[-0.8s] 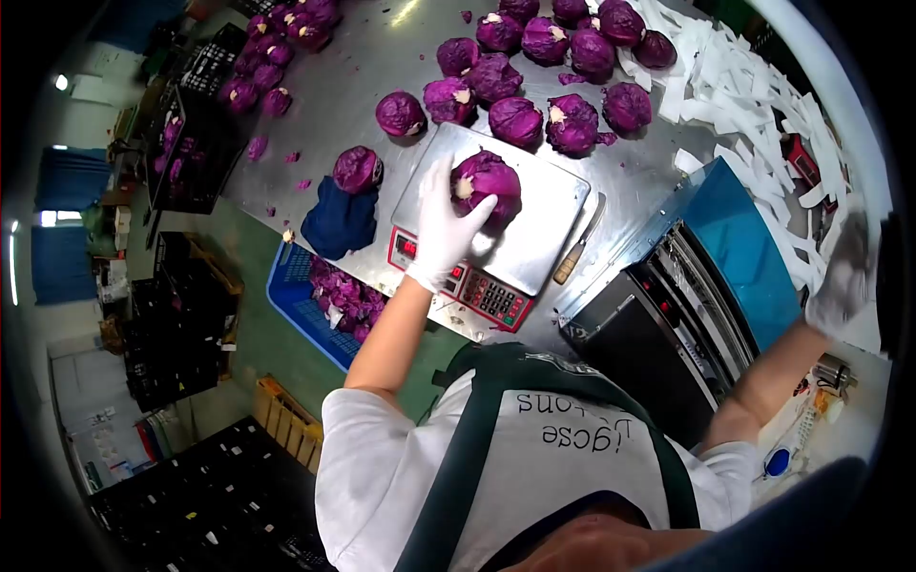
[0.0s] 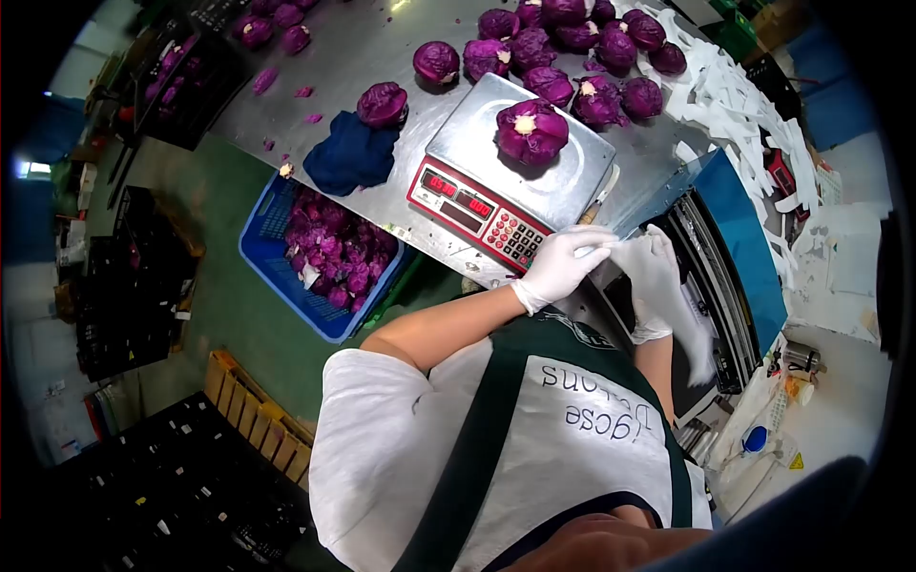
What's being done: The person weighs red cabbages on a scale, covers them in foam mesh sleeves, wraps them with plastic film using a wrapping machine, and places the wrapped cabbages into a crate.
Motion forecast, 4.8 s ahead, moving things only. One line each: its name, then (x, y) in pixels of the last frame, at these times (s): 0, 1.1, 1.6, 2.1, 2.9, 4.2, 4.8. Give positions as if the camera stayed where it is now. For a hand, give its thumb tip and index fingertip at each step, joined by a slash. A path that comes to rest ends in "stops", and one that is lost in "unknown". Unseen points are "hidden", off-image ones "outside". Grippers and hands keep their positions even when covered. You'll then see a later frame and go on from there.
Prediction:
red cabbage: (531, 134) (535, 141) (530, 275) (725, 254) (779, 282) (732, 351) (692, 353)
white foam mesh sleeve: (666, 297) (545, 133) (543, 261) (716, 258) (776, 283) (731, 351) (690, 352)
clear plastic film: hidden hidden hidden hidden (755, 304) (734, 329) (699, 344)
left hand: (607, 250)/(613, 243) (516, 110)/(511, 105) (507, 213)/(537, 224) (695, 215)/(714, 227) (740, 252)/(747, 258) (719, 331)/(697, 331) (635, 326)/(634, 328)
right hand: (645, 244)/(644, 232) (575, 124)/(561, 125) (617, 231)/(595, 220) (699, 312)/(701, 296) (766, 348)/(766, 339) (742, 358)/(715, 380) (695, 402)/(692, 398)

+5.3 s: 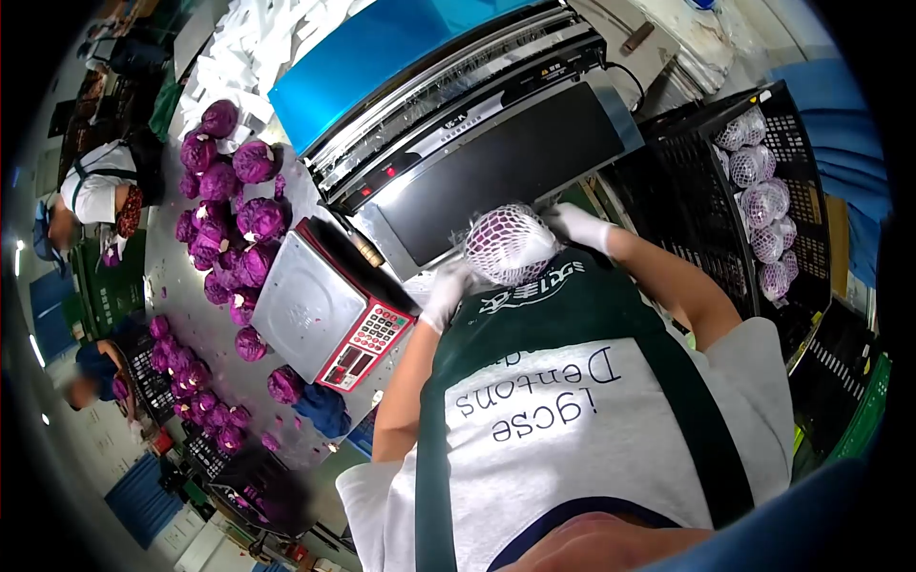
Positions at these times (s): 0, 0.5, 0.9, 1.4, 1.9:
red cabbage: (508, 245) (564, 329) (650, 300) (799, 307) (759, 223)
white foam mesh sleeve: (508, 245) (567, 328) (648, 299) (798, 307) (759, 223)
clear plastic film: (508, 245) (559, 325) (638, 296) (794, 307) (760, 221)
left hand: (471, 258)/(479, 266) (570, 259)/(567, 242) (639, 216)/(652, 249) (754, 262)/(751, 239) (405, 281)/(390, 256)
right hand: (537, 219)/(532, 222) (543, 292)/(531, 292) (701, 255)/(673, 232) (810, 298)/(798, 289) (778, 204)/(776, 196)

